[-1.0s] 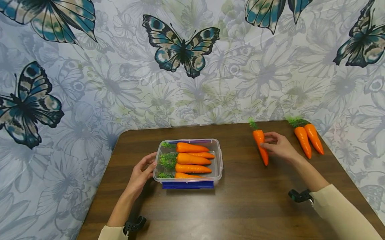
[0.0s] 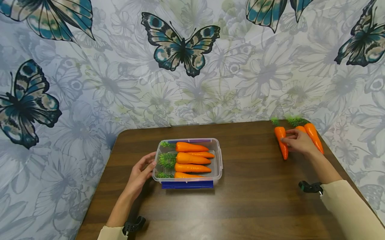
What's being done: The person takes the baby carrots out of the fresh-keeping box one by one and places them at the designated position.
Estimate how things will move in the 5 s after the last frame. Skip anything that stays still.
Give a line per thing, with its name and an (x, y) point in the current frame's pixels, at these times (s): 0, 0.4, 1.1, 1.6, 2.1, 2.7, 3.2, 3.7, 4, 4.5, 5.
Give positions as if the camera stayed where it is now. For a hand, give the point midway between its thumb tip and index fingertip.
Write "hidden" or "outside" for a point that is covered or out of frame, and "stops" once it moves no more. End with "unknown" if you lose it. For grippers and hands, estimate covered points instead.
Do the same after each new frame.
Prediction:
orange toy carrot with green top: (282, 141) (289, 141) (293, 141) stops
right hand: (279, 135) (286, 137) (292, 137) (294, 136) (284, 134) (267, 137) (251, 139) (236, 141) (228, 141) (215, 142) (200, 147)

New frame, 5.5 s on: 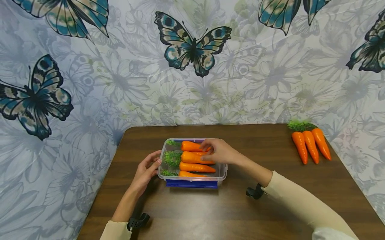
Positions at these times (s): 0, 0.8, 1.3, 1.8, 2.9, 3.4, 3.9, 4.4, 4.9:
light orange toy carrot with green top: (196, 158) (196, 158) (196, 160) (196, 160) (198, 157) (200, 155) (207, 150) (214, 146) (224, 144)
right hand: (196, 154) (189, 159) (190, 161) (190, 160) (192, 156) (194, 154) (201, 148) (210, 143) (221, 141)

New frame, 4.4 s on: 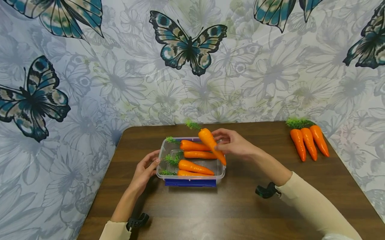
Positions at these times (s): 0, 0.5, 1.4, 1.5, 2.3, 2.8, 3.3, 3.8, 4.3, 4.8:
light orange toy carrot with green top: (212, 145) (222, 143) (247, 144) (249, 144) (267, 144) (277, 143) (284, 144) (288, 144) stops
right hand: (207, 142) (218, 140) (243, 140) (246, 140) (263, 141) (274, 140) (281, 140) (286, 140) (287, 141) (281, 137)

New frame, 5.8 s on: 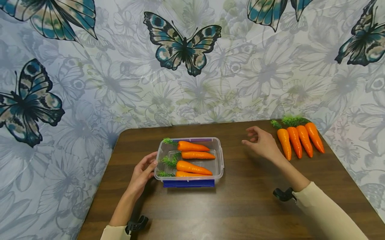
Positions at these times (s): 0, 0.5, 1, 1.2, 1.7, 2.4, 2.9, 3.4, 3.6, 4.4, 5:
right hand: (239, 136) (222, 137) (209, 141) (205, 140) (191, 145) (185, 150) (185, 150) (184, 151) (183, 151) (186, 149) (191, 147)

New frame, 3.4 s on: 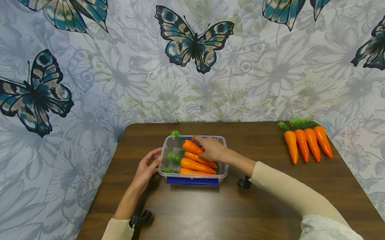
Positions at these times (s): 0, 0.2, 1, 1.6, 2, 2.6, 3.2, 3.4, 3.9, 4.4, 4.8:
orange toy carrot with green top: (196, 149) (196, 150) (198, 148) (203, 146) (209, 145) (224, 143) (242, 147) (249, 147) (264, 147) (275, 148) (278, 147)
right hand: (189, 148) (188, 148) (191, 146) (197, 145) (203, 143) (219, 140) (238, 143) (245, 143) (259, 143) (271, 145) (273, 145)

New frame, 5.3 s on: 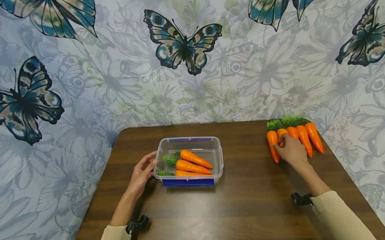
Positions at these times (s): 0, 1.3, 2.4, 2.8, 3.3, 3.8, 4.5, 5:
right hand: (271, 145) (266, 143) (234, 137) (220, 140) (201, 145) (189, 150) (184, 155) (183, 156)

